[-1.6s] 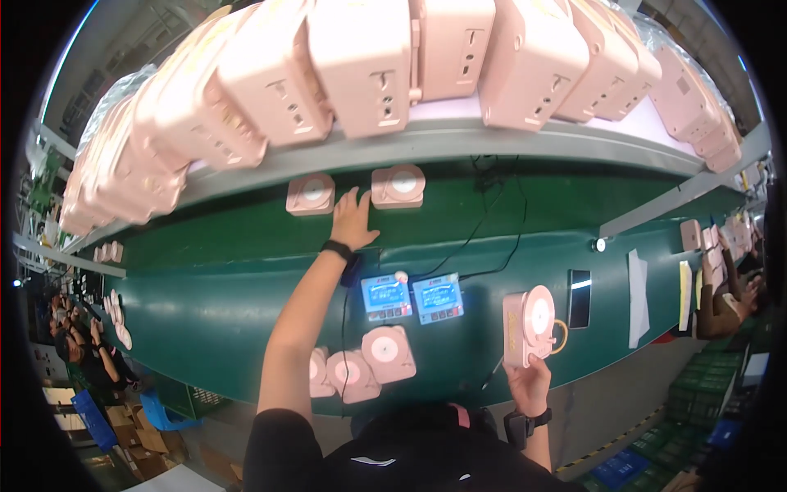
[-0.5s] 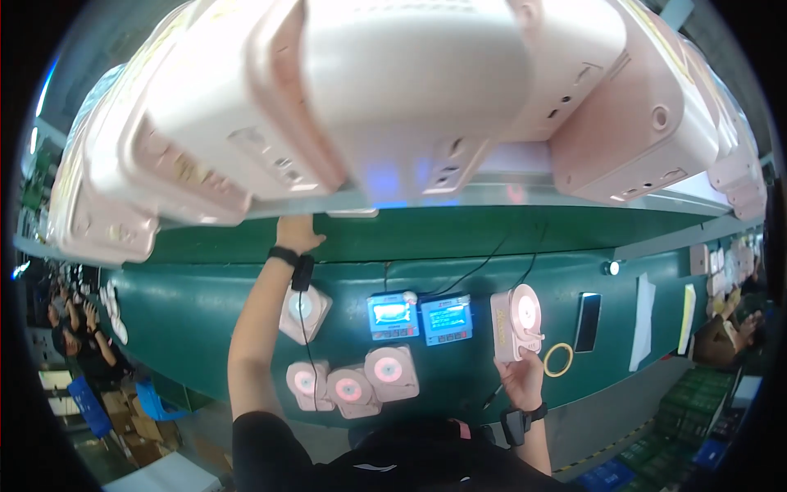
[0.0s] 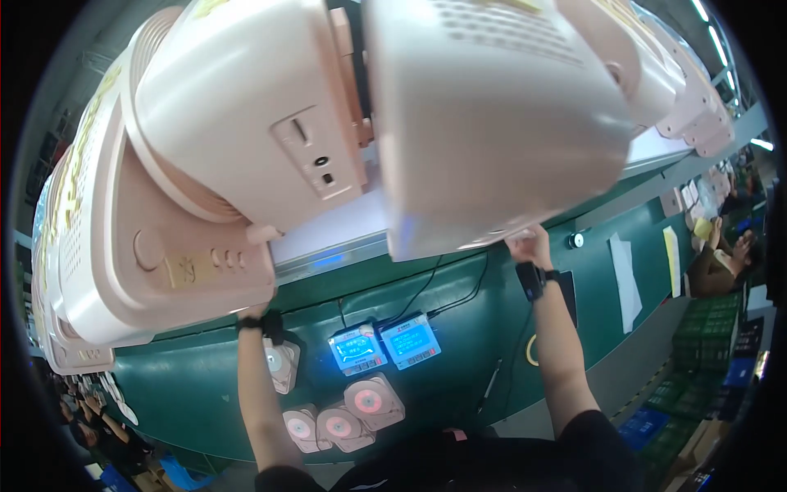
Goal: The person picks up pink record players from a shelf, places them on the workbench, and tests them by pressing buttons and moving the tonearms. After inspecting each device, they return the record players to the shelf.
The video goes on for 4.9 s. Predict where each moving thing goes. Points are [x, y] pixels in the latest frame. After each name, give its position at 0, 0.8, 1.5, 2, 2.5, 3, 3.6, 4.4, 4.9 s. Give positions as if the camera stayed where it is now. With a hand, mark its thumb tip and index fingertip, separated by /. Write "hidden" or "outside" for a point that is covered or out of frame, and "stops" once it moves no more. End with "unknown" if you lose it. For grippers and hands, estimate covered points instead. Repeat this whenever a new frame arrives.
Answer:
pink record player: [521, 234] outside stops
pink record player: [298, 285] [233, 370] [237, 358] stops
left hand: [269, 289]/[248, 268] [264, 364]/[232, 374] [268, 353]/[236, 363] unknown
right hand: [527, 222]/[520, 211] [534, 283]/[524, 274] [401, 396]/[401, 366] [397, 395]/[400, 364] [395, 398]/[400, 366] [384, 403]/[397, 374] [384, 402]/[400, 370] unknown

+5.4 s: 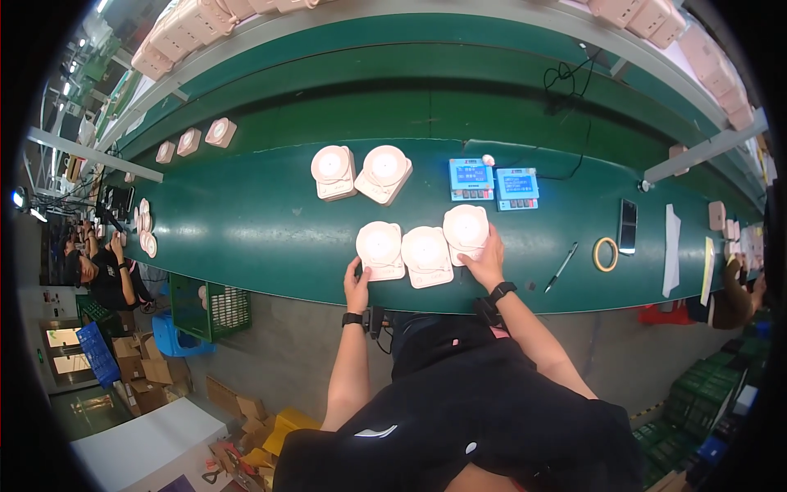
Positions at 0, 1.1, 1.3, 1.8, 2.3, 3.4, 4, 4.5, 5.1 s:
pink record player: [466, 232] [502, 244] [505, 246] [505, 245] [546, 245] [606, 146] [705, 197] stops
pink record player: [380, 250] [384, 248] [383, 249] [383, 249] [383, 247] [371, 249] [543, 231] [592, 289] [589, 300]
left hand: [373, 268]/[358, 254] [367, 264]/[360, 248] [367, 264]/[358, 246] [363, 264]/[354, 240] [363, 264]/[361, 259] [387, 273]/[341, 251] [531, 272]/[513, 194] [545, 323]/[545, 253] [535, 336]/[538, 266]
right hand: [462, 256]/[491, 223] [515, 258]/[527, 233] [513, 270]/[526, 236] [505, 274]/[522, 233] [548, 256]/[550, 245] [612, 151]/[604, 153] [566, 273]/[564, 221] [636, 284]/[607, 244] [619, 317]/[617, 258]

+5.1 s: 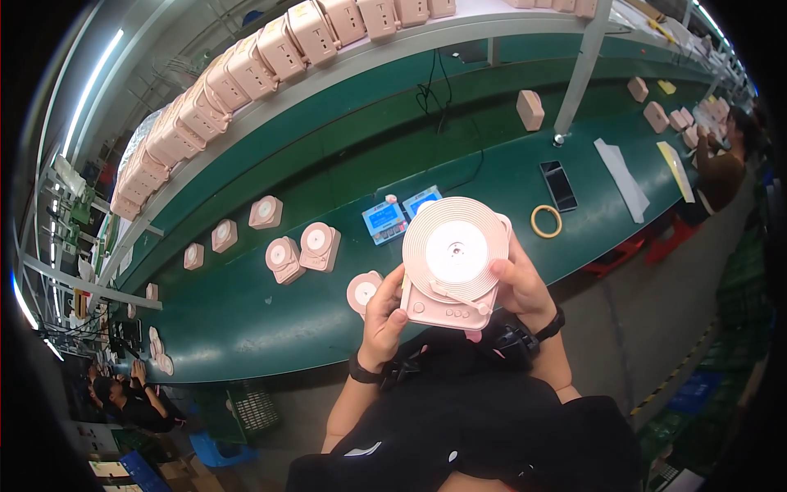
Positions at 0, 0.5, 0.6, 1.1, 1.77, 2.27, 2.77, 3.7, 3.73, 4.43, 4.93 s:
pink record player: [454, 262] [456, 272] [457, 273] [453, 270] [448, 261] [445, 262] [425, 261] [274, 321] [271, 322] [165, 330] [165, 330]
pink record player: [266, 212] [266, 212] [266, 212] [266, 212] [266, 212] [266, 212] [266, 212] [318, 172] [333, 168] [375, 163] [380, 157]
pink record player: [193, 256] [193, 256] [193, 256] [193, 256] [193, 256] [193, 256] [193, 256] [193, 256] [193, 256] [188, 219] [216, 219]
left hand: [405, 313]/[404, 259] [417, 330]/[417, 272] [418, 331]/[419, 274] [411, 325]/[415, 272] [407, 305]/[409, 262] [403, 304]/[405, 262] [384, 304]/[390, 263] [267, 335]/[272, 331] [260, 337]/[266, 334] [253, 234]/[243, 224] [276, 217]/[273, 199]
right hand: [492, 261]/[477, 213] [484, 287]/[474, 213] [487, 286]/[474, 213] unknown

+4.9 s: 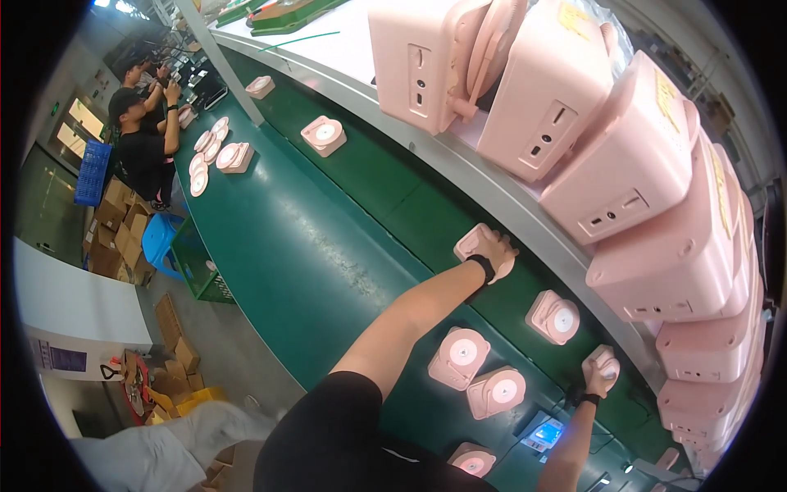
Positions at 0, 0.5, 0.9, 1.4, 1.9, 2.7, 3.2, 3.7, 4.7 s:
pink record player: [471, 461] [471, 461] [471, 461] [471, 461] [471, 461] [475, 460] [504, 478] stops
pink record player: [600, 367] [559, 470] outside [526, 481] [525, 479] [524, 478] [528, 482] [530, 488] [530, 488]
pink record player: [483, 252] [402, 374] [427, 474] [456, 485] [457, 478] [462, 468] [493, 469] [484, 464] [484, 464]
left hand: [495, 267]/[514, 250] [387, 347]/[377, 293] [412, 423]/[391, 394] [412, 426]/[406, 409] [410, 424]/[401, 401] [416, 435]/[413, 404] [445, 453]/[450, 425] [419, 384]/[413, 365] [430, 226]/[425, 188]
right hand: [590, 366]/[617, 378] [533, 478]/[583, 462] outside/[515, 487] [509, 481]/[546, 468] [505, 480]/[543, 468] [502, 483]/[540, 470] [509, 488]/[546, 477] [562, 418]/[593, 402] [598, 377]/[614, 359]

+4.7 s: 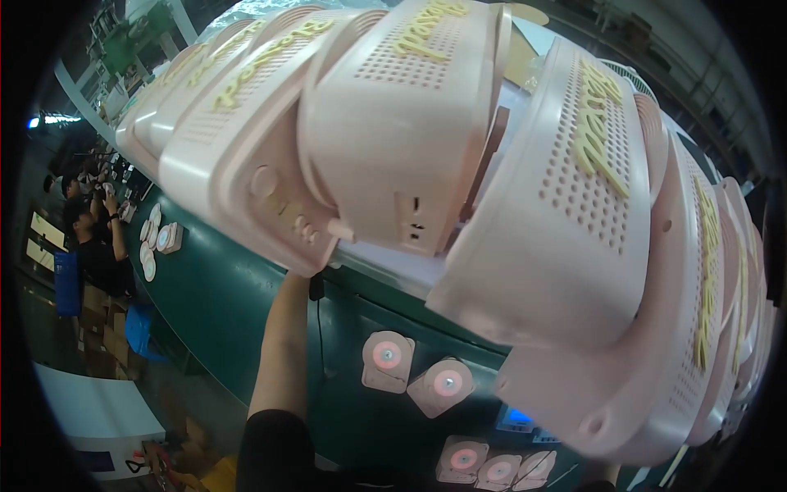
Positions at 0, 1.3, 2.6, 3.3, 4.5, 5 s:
pink record player: hidden [330, 425] [356, 425] [362, 430] stops
left hand: [330, 248]/[314, 216] [351, 423]/[308, 396] [349, 436]/[329, 398] [350, 431]/[328, 405] stops
right hand: [570, 331]/[582, 306] [402, 459]/[377, 447] outside/[531, 482] [500, 467]/[541, 464] [489, 469]/[539, 464] [482, 480]/[515, 473]

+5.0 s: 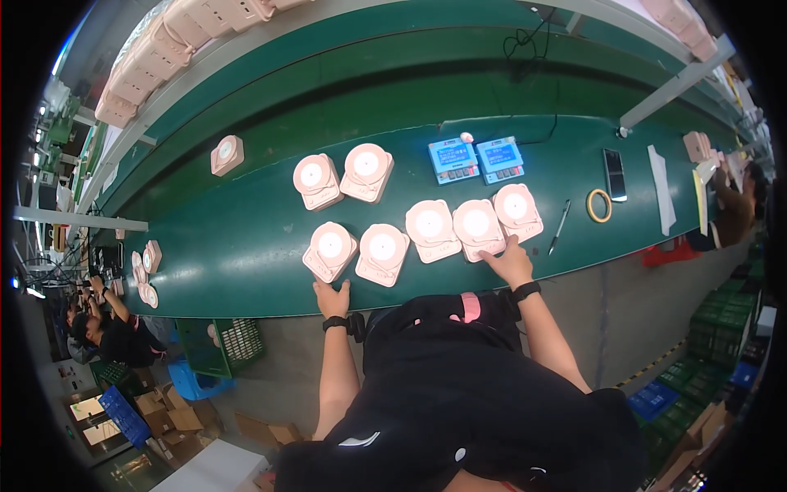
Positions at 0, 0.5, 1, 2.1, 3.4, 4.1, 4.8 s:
pink record player: [478, 229] [477, 229] [482, 228] [484, 230] [481, 226] [481, 225] [496, 221]
left hand: [346, 283]/[315, 271] [336, 284]/[311, 273] [321, 202]/[294, 201] [335, 198]/[315, 202] [322, 196]/[321, 195] [322, 199]/[320, 198] [325, 198]/[323, 202]
right hand: [482, 257]/[512, 237] [476, 253]/[508, 238] [482, 252]/[510, 237] [484, 255]/[513, 238] [480, 253]/[506, 216] [483, 251]/[511, 211] [512, 235]/[512, 228]

